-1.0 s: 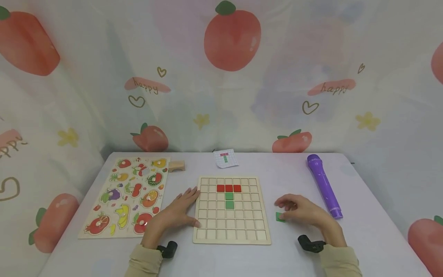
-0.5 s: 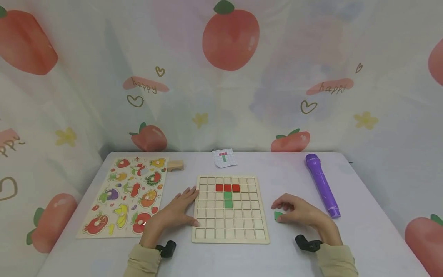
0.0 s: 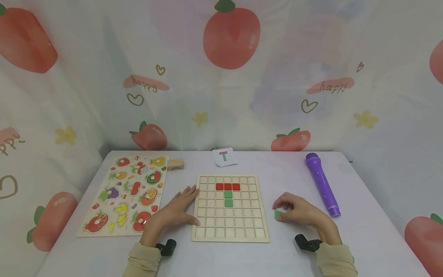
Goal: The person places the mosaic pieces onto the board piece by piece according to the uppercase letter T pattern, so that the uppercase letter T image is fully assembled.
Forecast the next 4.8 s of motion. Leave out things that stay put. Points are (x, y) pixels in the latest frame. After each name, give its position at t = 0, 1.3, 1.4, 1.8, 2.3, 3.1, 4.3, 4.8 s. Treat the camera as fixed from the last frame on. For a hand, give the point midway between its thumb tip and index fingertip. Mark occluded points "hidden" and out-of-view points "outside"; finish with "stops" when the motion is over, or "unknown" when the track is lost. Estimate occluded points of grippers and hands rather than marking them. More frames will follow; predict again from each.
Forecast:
green square mosaic tile: (278, 215) (277, 207) (276, 207) (272, 204) (262, 202) (243, 203) (228, 215) (228, 214)
right hand: (282, 212) (283, 206) (283, 205) (278, 199) (268, 197) (252, 201) (237, 216) (238, 214)

